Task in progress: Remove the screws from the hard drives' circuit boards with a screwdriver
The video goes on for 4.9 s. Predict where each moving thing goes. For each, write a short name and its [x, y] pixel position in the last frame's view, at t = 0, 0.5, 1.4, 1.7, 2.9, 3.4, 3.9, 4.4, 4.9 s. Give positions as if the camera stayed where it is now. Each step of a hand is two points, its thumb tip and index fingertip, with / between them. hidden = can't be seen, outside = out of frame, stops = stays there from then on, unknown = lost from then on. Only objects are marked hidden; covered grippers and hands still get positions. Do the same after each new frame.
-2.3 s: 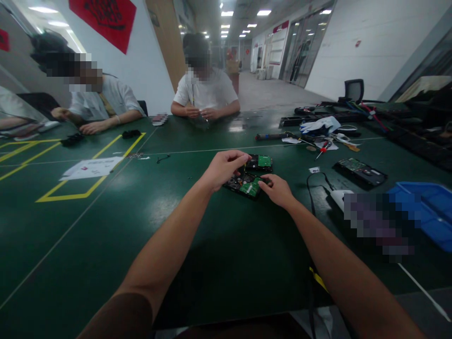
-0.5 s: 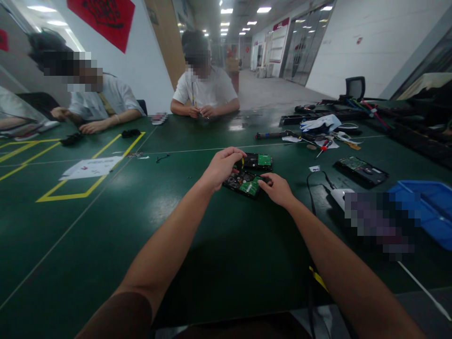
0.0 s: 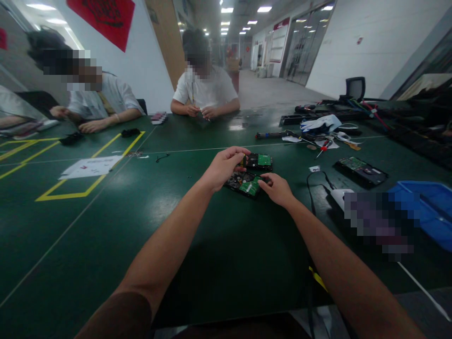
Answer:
left hand: [246, 154]/[251, 154] [247, 155]/[251, 156] [241, 145]/[249, 154] [236, 148]/[248, 154] [248, 156]/[246, 158] [246, 156]/[250, 156] [243, 156]/[243, 155] [243, 154]/[248, 156] [246, 154]/[248, 155]

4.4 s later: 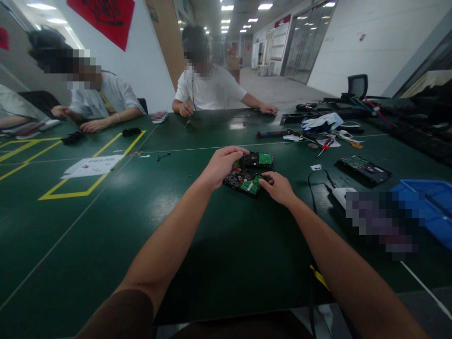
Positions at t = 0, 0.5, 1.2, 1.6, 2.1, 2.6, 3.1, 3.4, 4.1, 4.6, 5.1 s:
left hand: [243, 153]/[248, 155] [246, 152]/[249, 154] [252, 158]/[254, 156] [249, 156]/[247, 156] [245, 156]/[250, 158] [244, 154]/[248, 156] [252, 155]/[249, 162] [253, 157]/[252, 161] [250, 154]/[247, 157] [248, 154]/[252, 155] [245, 152]/[244, 153]

